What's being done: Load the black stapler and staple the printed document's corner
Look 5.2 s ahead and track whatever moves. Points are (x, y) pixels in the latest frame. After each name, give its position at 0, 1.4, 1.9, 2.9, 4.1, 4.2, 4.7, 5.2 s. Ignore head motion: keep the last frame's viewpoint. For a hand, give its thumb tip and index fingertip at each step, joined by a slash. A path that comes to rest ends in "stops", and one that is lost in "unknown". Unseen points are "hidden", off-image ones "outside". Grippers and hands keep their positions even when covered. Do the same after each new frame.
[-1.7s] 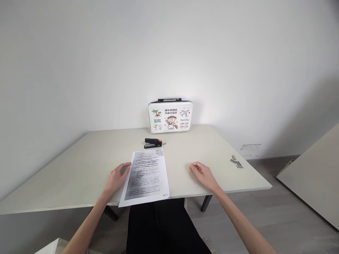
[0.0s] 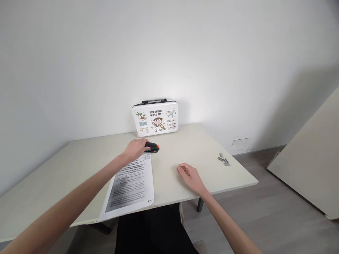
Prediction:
black stapler with orange button: (150, 147) (180, 171) stops
small silver staple strip: (152, 148) (152, 148) (152, 148) (156, 145) (160, 170) (160, 171) stops
left hand: (149, 146)/(148, 144) (173, 175)/(169, 175) (161, 176)/(159, 176) (156, 146)/(157, 148) (162, 171)/(163, 172) stops
right hand: (179, 167)/(178, 172) (191, 161)/(187, 161) (187, 162)/(184, 165) (186, 161)/(183, 164) (187, 162)/(184, 166) stops

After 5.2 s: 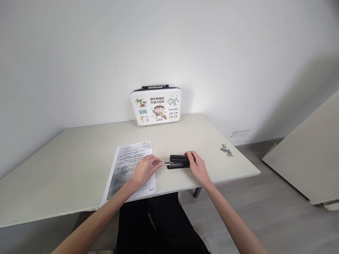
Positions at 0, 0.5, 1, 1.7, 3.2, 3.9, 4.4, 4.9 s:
printed paper document: (130, 169) (130, 169) (130, 169) (130, 169) (137, 208) (135, 207) (146, 206) (147, 205)
left hand: (164, 163)/(162, 164) (164, 162)/(162, 163) (163, 165)/(161, 164) (174, 171)/(171, 168) (150, 163)/(148, 159) (160, 190)/(168, 176) (171, 191)/(177, 176) unknown
right hand: (189, 153)/(184, 156) (189, 153)/(184, 156) (189, 153)/(185, 156) (189, 153)/(184, 157) (176, 169)/(179, 163) (174, 154)/(174, 160) (167, 152)/(169, 159) (169, 153)/(171, 159)

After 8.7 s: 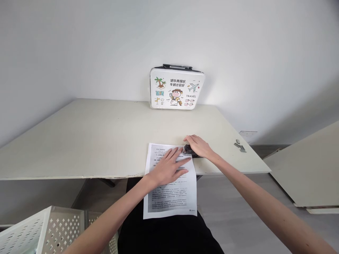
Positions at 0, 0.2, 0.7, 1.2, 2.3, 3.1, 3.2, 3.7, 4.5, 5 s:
black stapler with orange button: (193, 150) (193, 151) (193, 151) (193, 151) (194, 151) (194, 151) (194, 151) (195, 149) (202, 143) (203, 142)
printed paper document: (171, 178) (171, 178) (170, 178) (170, 180) (171, 182) (167, 181) (167, 180) (164, 178) (171, 156) (181, 148)
left hand: (188, 172)/(191, 159) (188, 172)/(191, 160) (188, 172)/(192, 159) (188, 172)/(191, 159) (187, 171)/(191, 159) (182, 171)/(186, 158) (179, 170)/(185, 158) (171, 166)/(175, 151) (179, 143)/(179, 136) (156, 170)/(163, 155)
right hand: (189, 137)/(184, 143) (188, 138)/(184, 143) (188, 139)/(184, 143) (187, 140)/(183, 143) (183, 142)/(182, 142) (201, 143)/(195, 151) (200, 145)/(196, 152) (195, 151)/(195, 148) (202, 143)/(201, 141) (202, 142)/(203, 141)

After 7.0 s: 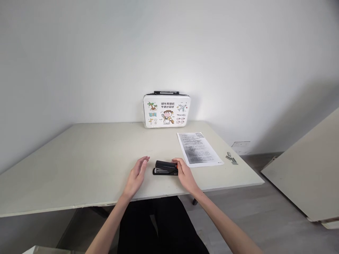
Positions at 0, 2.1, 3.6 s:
black stapler with orange button: (166, 168) (171, 169) (148, 141)
left hand: (146, 161)/(149, 158) (149, 173)/(147, 162) (141, 167)/(145, 163)
right hand: (178, 162)/(172, 161) (179, 174)/(174, 170) (144, 176)/(142, 173)

